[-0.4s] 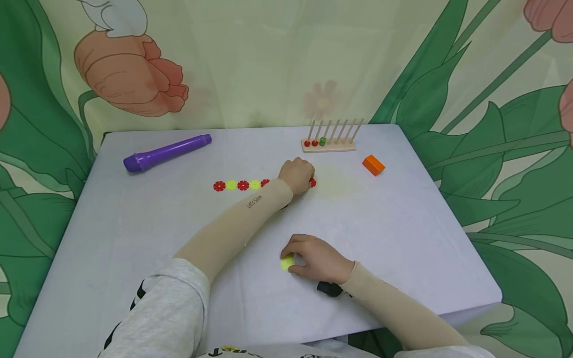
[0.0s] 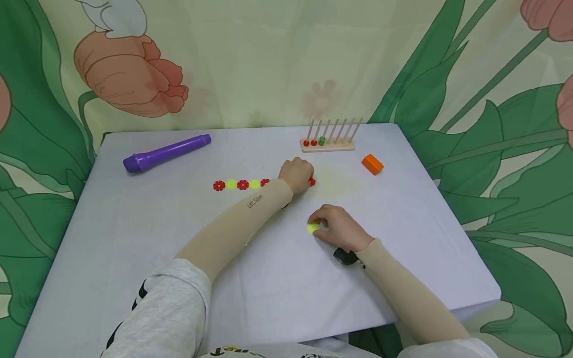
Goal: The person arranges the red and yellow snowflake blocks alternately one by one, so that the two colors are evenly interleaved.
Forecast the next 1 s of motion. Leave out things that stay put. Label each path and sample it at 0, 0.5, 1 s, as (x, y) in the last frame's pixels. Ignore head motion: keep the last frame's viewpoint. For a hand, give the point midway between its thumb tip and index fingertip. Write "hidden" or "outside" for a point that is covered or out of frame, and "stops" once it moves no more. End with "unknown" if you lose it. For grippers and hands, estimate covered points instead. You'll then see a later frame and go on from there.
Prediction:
yellow snowflake block: (313, 227) (321, 195) (321, 181)
right hand: (315, 230) (324, 196) (323, 182)

